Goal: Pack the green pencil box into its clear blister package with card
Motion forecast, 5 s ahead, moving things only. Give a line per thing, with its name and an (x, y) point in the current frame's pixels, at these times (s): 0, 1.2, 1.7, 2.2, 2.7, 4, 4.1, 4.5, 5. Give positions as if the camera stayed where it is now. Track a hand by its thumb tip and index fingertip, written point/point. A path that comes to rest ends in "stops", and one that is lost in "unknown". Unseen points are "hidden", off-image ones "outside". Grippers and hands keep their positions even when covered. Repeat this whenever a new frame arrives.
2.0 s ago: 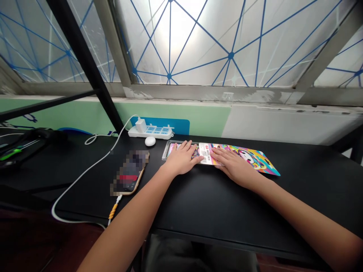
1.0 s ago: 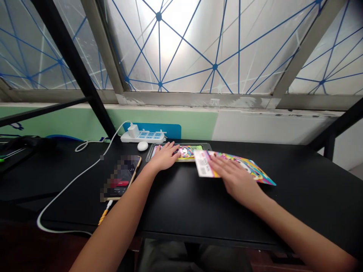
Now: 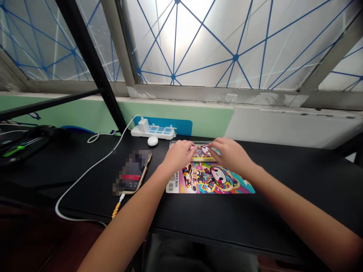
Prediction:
green cartoon pencil box: (201, 152) (215, 155) (214, 187) (213, 178) (216, 182) (214, 180) (214, 178) (209, 177) (210, 176)
left hand: (196, 148)/(196, 149) (196, 158)/(194, 148) (185, 189)/(183, 167) (185, 191)/(178, 160) (186, 196)/(173, 156) (185, 180)/(182, 173) (184, 181)/(180, 167) (185, 186)/(179, 162) (184, 187)/(179, 156)
right hand: (208, 152)/(208, 153) (234, 159)/(230, 148) (228, 193)/(226, 183) (236, 185)/(231, 171) (241, 162)/(243, 172) (235, 175)/(234, 167) (234, 172)/(233, 167) (220, 172)/(218, 169) (210, 162)/(208, 165)

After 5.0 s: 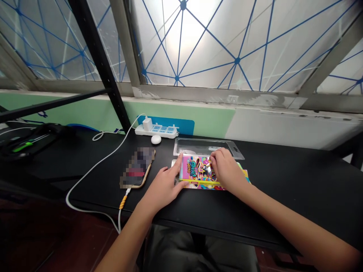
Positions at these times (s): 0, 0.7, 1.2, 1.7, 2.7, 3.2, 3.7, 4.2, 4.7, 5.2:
colorful cartoon backing card: (209, 185) (209, 185) (209, 185) (209, 185) (209, 185) (218, 175) (219, 180) (233, 186) (251, 166) (258, 172)
green cartoon pencil box: (212, 171) (213, 172) (214, 171) (212, 171) (208, 148) (207, 150) (202, 149) (200, 148) (196, 159) (196, 158)
clear plastic blister tray: (208, 148) (208, 148) (208, 148) (208, 148) (208, 148) (208, 148) (208, 148) (203, 148) (200, 160) (200, 159)
left hand: (188, 182)/(183, 153) (187, 180)/(184, 165) (181, 168)/(182, 159) (189, 181)/(181, 155) (185, 150)/(183, 143) (205, 147)/(204, 142) (201, 146)/(195, 139) (199, 146)/(197, 140) (203, 149)/(199, 152) (203, 150)/(198, 152)
right hand: (212, 159)/(210, 162) (242, 204)/(238, 189) (248, 183)/(242, 168) (244, 188)/(243, 167) (234, 156)/(231, 150) (216, 184)/(207, 173) (217, 177)/(214, 169) (228, 167)/(232, 169) (245, 154)/(246, 160) (242, 157)/(244, 165)

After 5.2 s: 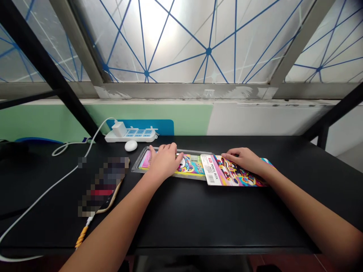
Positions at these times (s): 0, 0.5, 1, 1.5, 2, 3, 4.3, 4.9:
colorful cartoon backing card: (238, 171) (250, 167) (247, 169) (255, 170) (245, 174) (242, 171) (198, 165) (201, 165)
green cartoon pencil box: (175, 163) (174, 163) (177, 166) (176, 166) (183, 171) (203, 170) hidden hidden
clear plastic blister tray: (177, 165) (177, 164) (179, 167) (178, 167) (185, 173) (205, 173) hidden hidden
left hand: (182, 153)/(177, 156) (186, 155)/(184, 151) (194, 159)/(194, 152) (200, 165)/(198, 158) (209, 165)/(210, 157) (171, 136)/(180, 143) (159, 130)/(170, 140) (164, 153)/(167, 139)
right hand: (222, 155)/(226, 162) (228, 151)/(233, 157) (223, 150)/(230, 159) (225, 152)/(235, 161) (219, 152)/(227, 162) (215, 156)/(218, 149) (215, 143)/(212, 150) (212, 151)/(216, 155)

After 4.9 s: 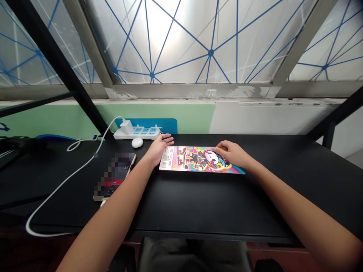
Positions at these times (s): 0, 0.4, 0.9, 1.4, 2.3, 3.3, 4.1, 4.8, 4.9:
colorful cartoon backing card: (202, 160) (202, 155) (192, 148) (192, 159) (192, 160) (196, 147) (202, 146) (195, 149) (195, 149)
green cartoon pencil box: hidden (200, 157) (192, 142) (191, 150) (191, 151) (195, 146) (200, 147) hidden hidden
clear plastic blister tray: hidden hidden (193, 143) (192, 151) (192, 151) (196, 146) (202, 147) hidden hidden
left hand: (168, 149)/(171, 136) (171, 141)/(172, 138) (157, 130)/(163, 137) (181, 143)/(179, 146) (187, 160)/(181, 142) (183, 156)/(182, 135) (195, 154)/(191, 140) (198, 160)/(194, 159) (200, 159)/(194, 158)
right hand: (214, 148)/(217, 151) (214, 147)/(220, 146) (215, 147)/(220, 146) (213, 161)/(204, 149) (207, 162)/(205, 143) (207, 156)/(209, 135) (210, 154)/(213, 142) (206, 160)/(203, 155) (205, 161)/(201, 154)

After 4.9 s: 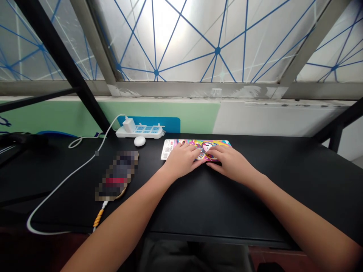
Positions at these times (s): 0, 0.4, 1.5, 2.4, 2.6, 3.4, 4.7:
colorful cartoon backing card: (199, 150) (199, 150) (210, 152) (233, 154) (233, 154) (256, 169) (198, 170)
green cartoon pencil box: hidden hidden hidden (186, 150) (185, 149) (174, 146) (186, 146)
left hand: (204, 159)/(198, 159) (170, 141)/(167, 138) (173, 142)/(172, 142) (204, 154)/(202, 145) (204, 155)/(199, 144) (188, 147)/(184, 138) (194, 144)/(196, 141)
right hand: (209, 162)/(205, 155) (206, 166)/(203, 150) (179, 166)/(176, 150) (206, 161)/(201, 149) (209, 160)/(201, 149) (233, 172)/(219, 163) (201, 143)/(201, 143)

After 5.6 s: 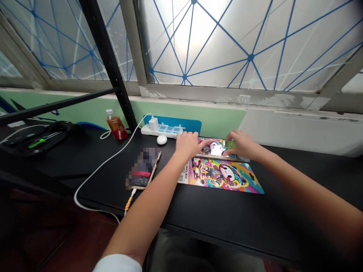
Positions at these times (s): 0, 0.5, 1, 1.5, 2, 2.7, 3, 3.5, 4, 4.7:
green cartoon pencil box: (211, 148) (222, 158) (217, 172) (220, 177) (223, 181) (221, 174) stops
left hand: (210, 140)/(197, 140) (202, 160)/(203, 150) (196, 182)/(191, 162) (198, 186)/(191, 155) (200, 188)/(190, 154) (196, 175)/(191, 174) (195, 174)/(190, 173) (198, 182)/(184, 151) (198, 180)/(188, 152) (196, 178)/(189, 158)
right hand: (222, 152)/(226, 142) (246, 166)/(244, 156) (238, 190)/(236, 172) (252, 171)/(247, 167) (252, 167)/(249, 172) (247, 174)/(248, 177) (245, 168)/(246, 165) (214, 165)/(215, 165) (214, 161)/(214, 160) (252, 206)/(250, 168)

